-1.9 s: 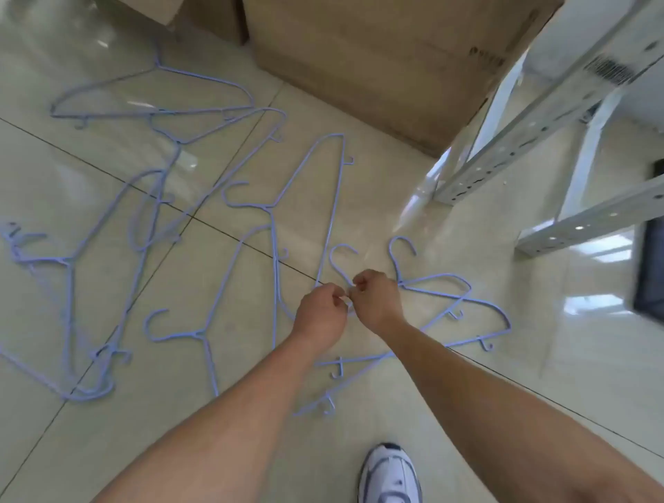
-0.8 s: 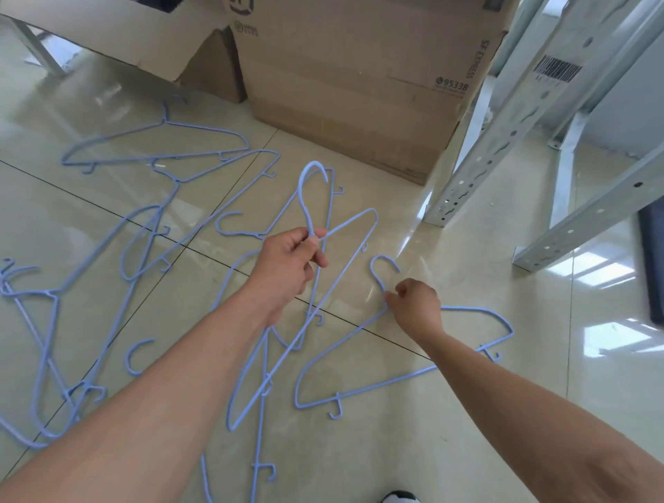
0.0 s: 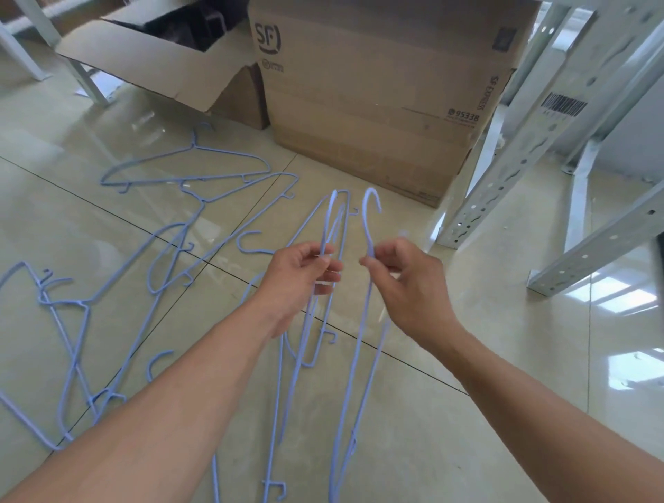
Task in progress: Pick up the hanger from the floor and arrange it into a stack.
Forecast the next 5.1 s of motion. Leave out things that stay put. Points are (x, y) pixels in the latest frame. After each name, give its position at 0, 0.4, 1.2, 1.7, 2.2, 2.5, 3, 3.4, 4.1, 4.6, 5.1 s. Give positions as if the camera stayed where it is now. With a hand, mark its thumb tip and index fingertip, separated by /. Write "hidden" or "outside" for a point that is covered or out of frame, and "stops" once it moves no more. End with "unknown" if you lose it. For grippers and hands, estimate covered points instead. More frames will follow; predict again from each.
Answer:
blue plastic hanger: (309, 316) (310, 328) (197, 322) (184, 345) (219, 331) (212, 349) (99, 404) (71, 428) (114, 357) (36, 308) (64, 229)
blue plastic hanger: (360, 347) (312, 328) (193, 316) (179, 340) (216, 329) (206, 351) hidden hidden hidden hidden hidden
blue plastic hanger: (308, 267) (308, 267) (315, 264) (339, 251) (270, 314) (232, 344) (124, 397) (92, 419) hidden hidden hidden
blue plastic hanger: (246, 394) (246, 394) (246, 394) (246, 394) (246, 394) (246, 394) (246, 394) (249, 379) (107, 364) (4, 309) (53, 220)
left hand: (325, 258)/(334, 251) (317, 260)/(336, 260) (191, 270)/(203, 271) (177, 289)/(190, 290) (212, 274)/(225, 273) (204, 283)/(215, 280) (90, 330)/(98, 331) (56, 354)/(66, 354) (98, 292)/(107, 282) (29, 231)/(47, 229) (55, 174)/(67, 179)
right hand: (369, 258)/(370, 257) (319, 258)/(310, 245) (269, 256)/(266, 251) (301, 241)/(287, 235) (230, 241)/(225, 236) (194, 266)/(182, 259) (176, 345)/(182, 346) (212, 366)/(201, 366) (83, 266)/(78, 262) outside (131, 160)/(134, 155)

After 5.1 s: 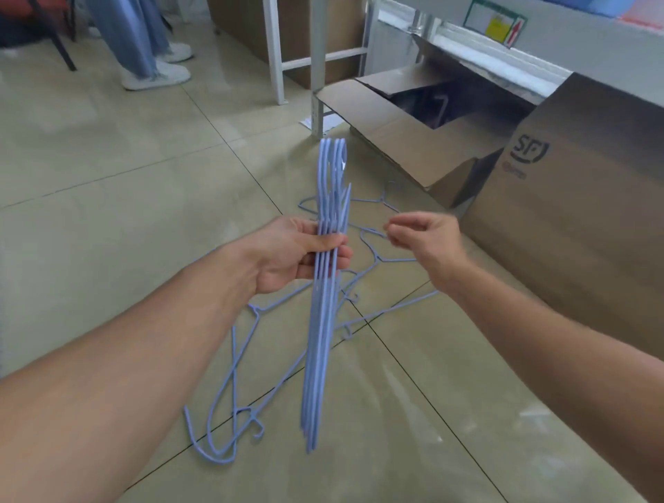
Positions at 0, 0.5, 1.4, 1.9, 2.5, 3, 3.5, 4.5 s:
blue plastic hanger: (321, 296) (314, 306) (333, 299) (309, 315) (136, 376) (109, 406) (156, 393) (8, 474)
blue plastic hanger: (384, 285) (413, 297) (387, 317) (323, 316) hidden hidden hidden hidden
blue plastic hanger: (275, 347) (275, 347) (275, 347) (275, 347) (275, 347) (295, 347) (206, 384) hidden
left hand: (343, 241)/(347, 247) (331, 253)/(337, 250) (356, 249)/(361, 246) (330, 255)/(336, 251) (147, 299)/(160, 299) (111, 326)/(123, 327) (168, 315)/(178, 314) (17, 395)/(27, 386)
right hand: (388, 231)/(391, 225) (387, 261)/(393, 266) (370, 232)/(372, 226) (322, 234)/(318, 216) (258, 287)/(258, 286) (260, 306)/(267, 310) (170, 291)/(168, 292) (153, 362)/(153, 354)

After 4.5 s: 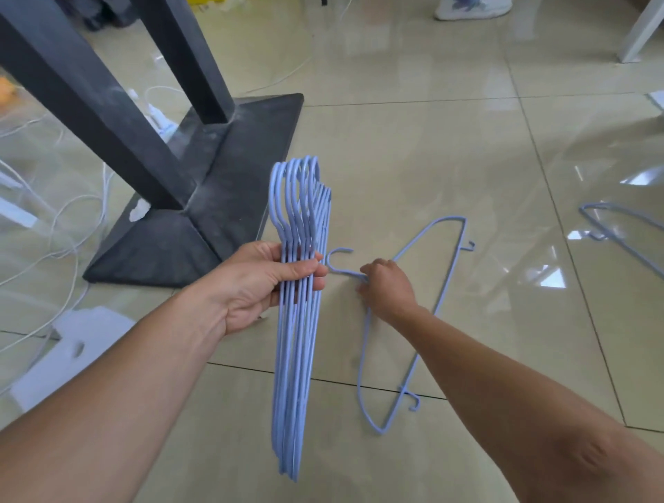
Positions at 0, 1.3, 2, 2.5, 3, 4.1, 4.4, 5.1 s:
blue plastic hanger: (294, 322) (464, 319) (638, 268) outside outside outside outside outside
blue plastic hanger: (405, 306) (484, 323) hidden hidden hidden hidden hidden hidden
blue plastic hanger: (643, 239) (643, 239) (643, 239) outside outside outside hidden hidden
left hand: (318, 266)/(322, 262) (531, 260)/(526, 246) outside outside outside outside outside outside
right hand: (364, 288)/(364, 280) (521, 220)/(523, 198) outside outside outside outside outside outside

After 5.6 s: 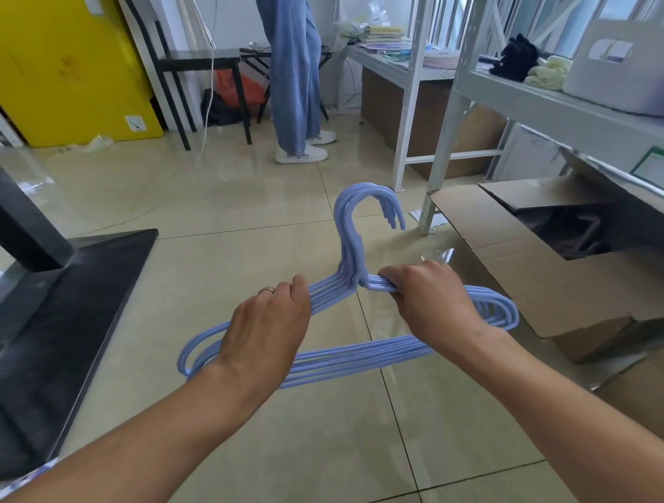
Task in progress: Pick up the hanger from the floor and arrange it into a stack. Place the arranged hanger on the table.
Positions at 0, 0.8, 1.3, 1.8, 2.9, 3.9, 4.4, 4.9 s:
blue plastic hanger: (351, 322) (389, 214) hidden hidden hidden hidden hidden hidden
left hand: (255, 353)/(286, 309) (291, 192)/(329, 184) unknown
right hand: (402, 286)/(398, 293) (466, 200)/(449, 195) unknown

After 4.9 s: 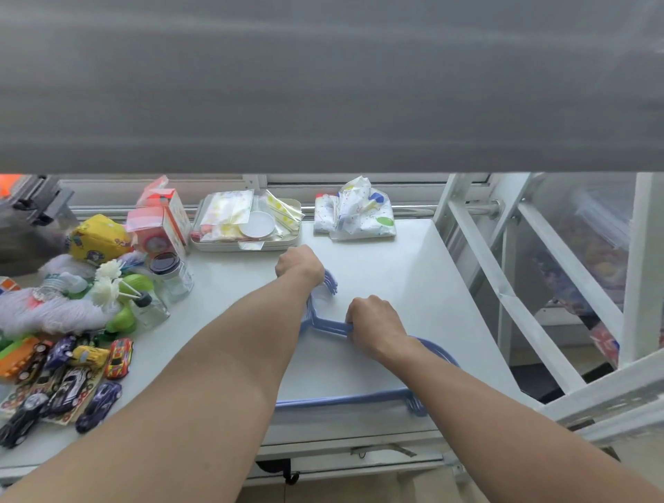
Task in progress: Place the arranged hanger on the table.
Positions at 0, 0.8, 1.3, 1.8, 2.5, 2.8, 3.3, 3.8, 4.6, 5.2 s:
left hand: (305, 280)/(306, 269) (308, 278)/(306, 270) (316, 287)/(298, 289) (309, 284)/(297, 292) (252, 396)/(260, 406) (247, 390)/(257, 403) (242, 384)/(256, 396) (241, 380)/(255, 392) (235, 381)/(244, 392) (299, 276)/(292, 280)

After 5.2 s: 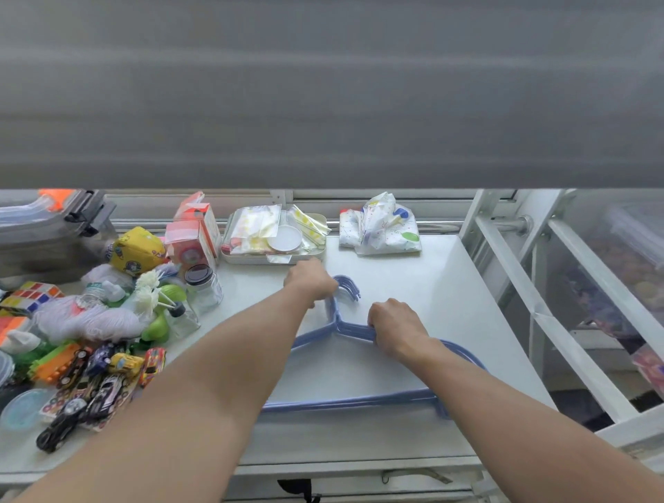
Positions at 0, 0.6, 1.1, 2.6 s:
left hand: (328, 290)/(320, 294) (332, 296)/(328, 290) (327, 297)/(326, 292) (257, 350)/(253, 343)

